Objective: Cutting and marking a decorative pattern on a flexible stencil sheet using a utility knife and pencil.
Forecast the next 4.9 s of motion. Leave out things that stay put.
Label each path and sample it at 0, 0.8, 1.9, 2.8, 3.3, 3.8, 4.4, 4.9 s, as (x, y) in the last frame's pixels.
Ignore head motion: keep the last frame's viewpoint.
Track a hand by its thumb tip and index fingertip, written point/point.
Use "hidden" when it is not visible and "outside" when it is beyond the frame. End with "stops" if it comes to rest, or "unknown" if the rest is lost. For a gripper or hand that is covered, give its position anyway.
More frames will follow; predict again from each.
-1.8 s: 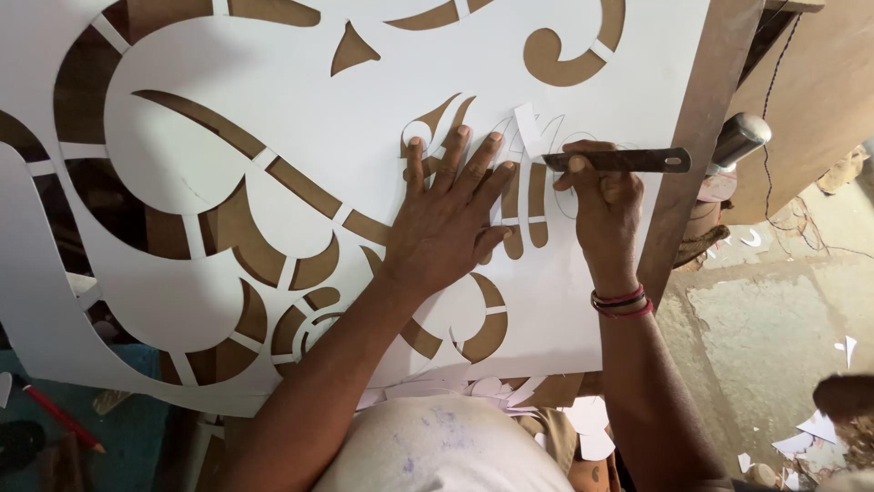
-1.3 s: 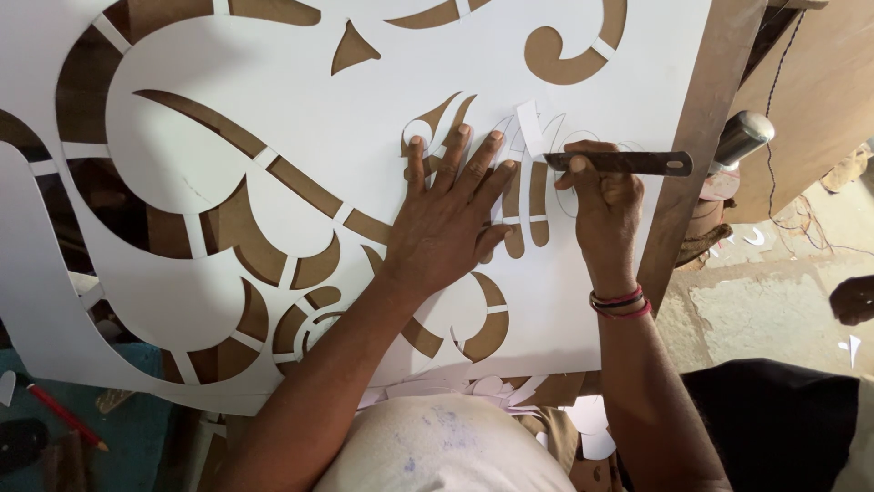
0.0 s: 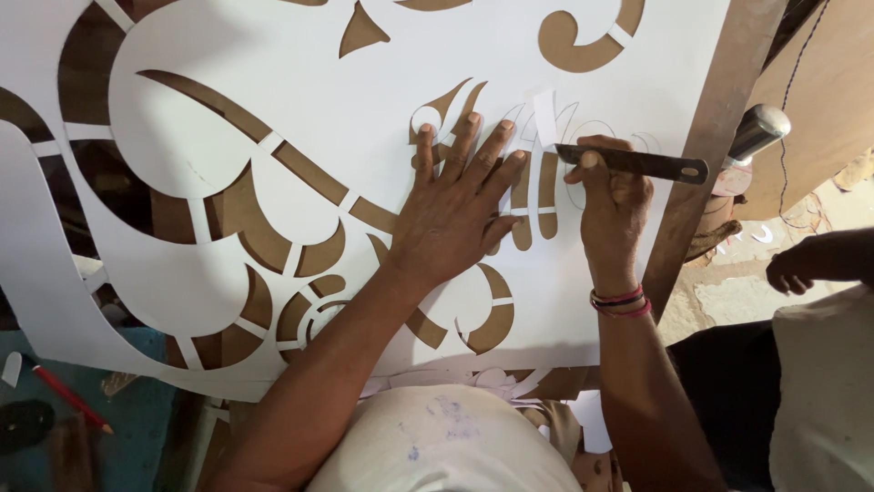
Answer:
flat metal knife blade: (632, 163) (653, 158) (664, 154) (635, 139) (620, 128) (615, 124) (613, 123) (609, 132)
white paper strip cutout: (545, 118) (534, 103) hidden hidden hidden hidden hidden hidden
left hand: (520, 226)/(520, 153) (514, 225)/(520, 155) (520, 222)/(521, 155) (476, 185)/(467, 120) (480, 181)/(471, 120) stops
right hand: (586, 154)/(580, 144) (604, 150)/(599, 140) (615, 144)/(624, 130) (589, 134)/(592, 128) (571, 121)/(572, 111) (565, 115)/(566, 105) (560, 114)/(556, 110) (553, 122)/(550, 119)

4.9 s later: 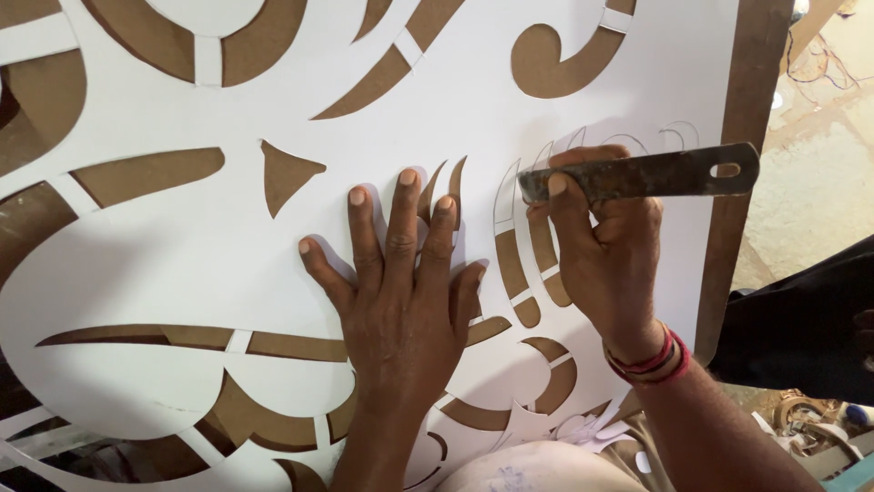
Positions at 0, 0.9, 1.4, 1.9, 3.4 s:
flat metal knife blade: (639, 176) (627, 205) (621, 208) (791, 229) (824, 213)
large white stencil sheet: (314, 280) (314, 280) (314, 280) (314, 280) (308, 300)
left hand: (477, 261)/(442, 205) (479, 264)/(443, 199) (480, 265)/(443, 202) (483, 281)/(446, 211) (469, 263)/(451, 199)
right hand: (556, 175)/(551, 172) (553, 206)/(544, 201) (550, 216)/(546, 211) (715, 211)/(711, 206) (741, 212)/(729, 214)

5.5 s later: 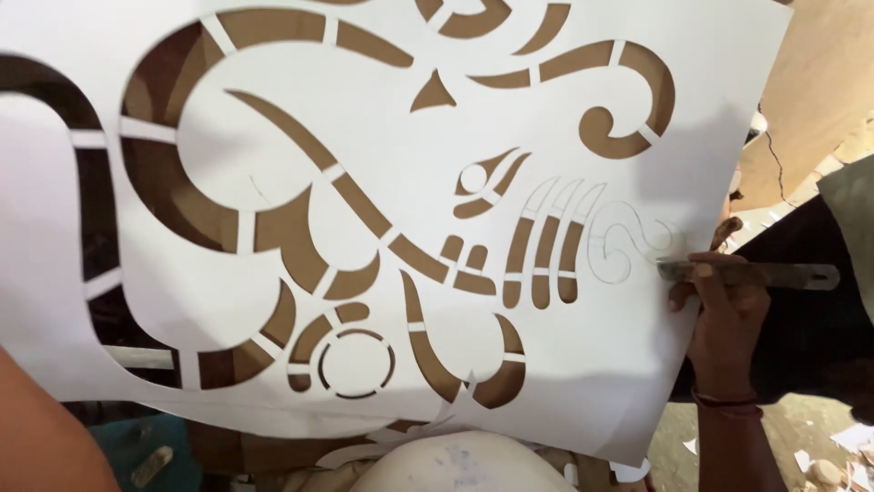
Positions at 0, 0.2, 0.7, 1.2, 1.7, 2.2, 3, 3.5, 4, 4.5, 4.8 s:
flat metal knife blade: (748, 273) (764, 271) (666, 294) (536, 357) (535, 337) (501, 144) (485, 150) (463, 135) (473, 128) (485, 121) (492, 121)
large white stencil sheet: (382, 198) (389, 169) (426, 91) (437, 134) (411, 173) (397, 186) stops
right hand: (699, 266)/(691, 263) (713, 262)/(704, 261) (620, 281)/(612, 277) (496, 358)/(482, 349) (496, 344)/(473, 349) (452, 159)/(450, 153) (443, 164)/(441, 165) (447, 159)/(445, 154) (453, 157)/(469, 159) (471, 154)/(486, 159) (473, 155)/(505, 165)

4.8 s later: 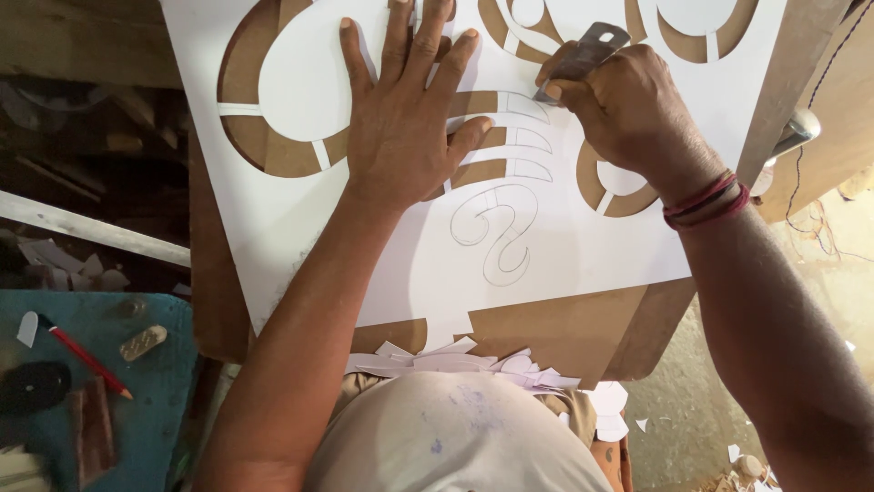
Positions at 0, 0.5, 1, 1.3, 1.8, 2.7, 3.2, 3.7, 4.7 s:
flat metal knife blade: (583, 57) (592, 62) (601, 70) (604, 74) (611, 75) (643, 78) (669, 104) (597, 60) (575, 73)
right hand: (555, 89)/(582, 109) (563, 92)/(590, 121) (571, 103)/(596, 131) (577, 103)/(579, 117) (581, 104)/(572, 109) (589, 112)/(579, 109) (608, 109)/(605, 103) (544, 80)/(542, 69) (532, 98)/(528, 97)

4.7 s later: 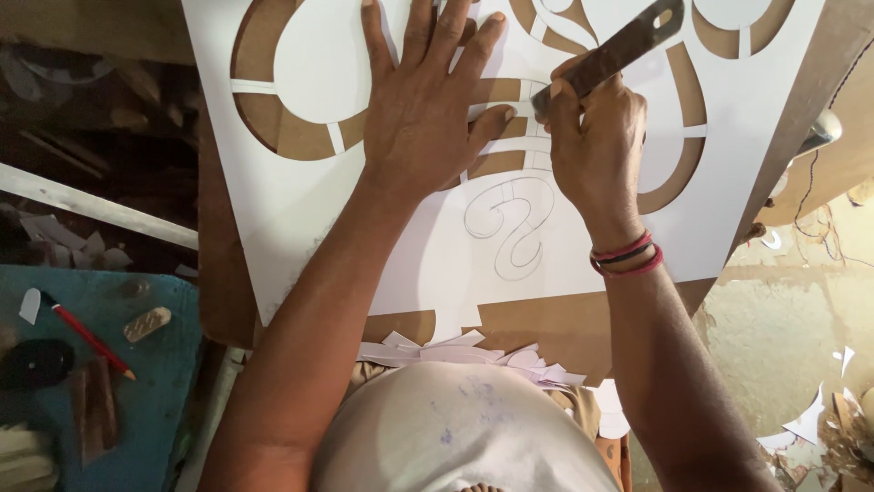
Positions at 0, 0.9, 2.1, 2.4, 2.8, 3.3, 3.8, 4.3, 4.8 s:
flat metal knife blade: (610, 56) (667, 107) (671, 80) (783, 144) (676, 143) (668, 169) (650, 149) (654, 152) (666, 152)
pointed white paper cutout: hidden (555, 106) (571, 20) (561, 106) (509, 136) (517, 147) (525, 158) (533, 169) (555, 236)
left hand: (508, 112)/(493, 18) (510, 118)/(501, 22) (510, 118)/(499, 28) (508, 117)/(496, 25) (507, 114)/(493, 24) (533, 126)/(520, 20) (512, 138)/(502, 51) (527, 174)/(512, 58) (527, 185)/(522, 166)
right hand: (562, 81)/(558, 80) (613, 112)/(605, 105) (627, 64)/(610, 76) (726, 120)/(734, 107) (616, 133)/(615, 121) (618, 155)/(617, 141) (599, 144)/(594, 131) (600, 142)/(594, 135) (615, 143)/(612, 135)

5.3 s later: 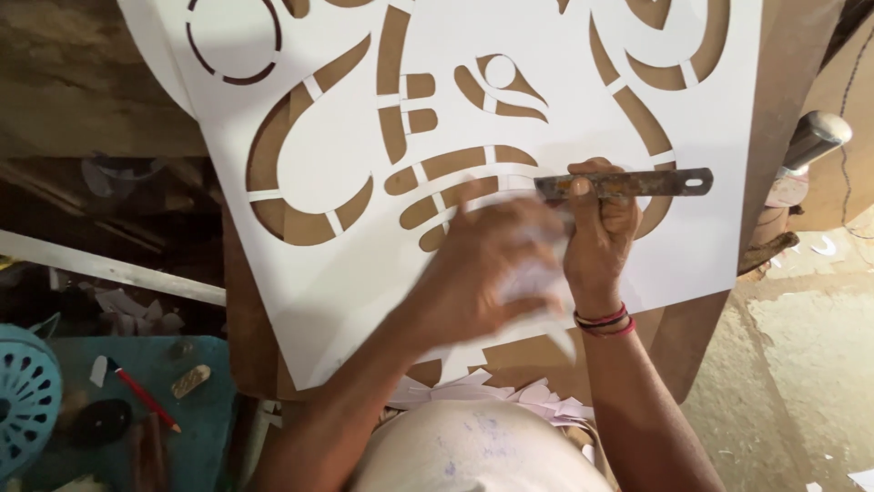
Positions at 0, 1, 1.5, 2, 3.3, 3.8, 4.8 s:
flat metal knife blade: (624, 184) (592, 148) (576, 128) (572, 124) (570, 154) (560, 148) (605, 164)
left hand: (543, 283)/(548, 248) (466, 149)/(466, 116) (484, 158)/(467, 115) (492, 168)/(467, 111) stops
right hand: (580, 182)/(578, 173) (546, 151)/(540, 147) (530, 135)/(531, 131) (532, 132)/(530, 128) (531, 165)/(526, 161) (531, 164)/(526, 161) (562, 158)/(558, 150)

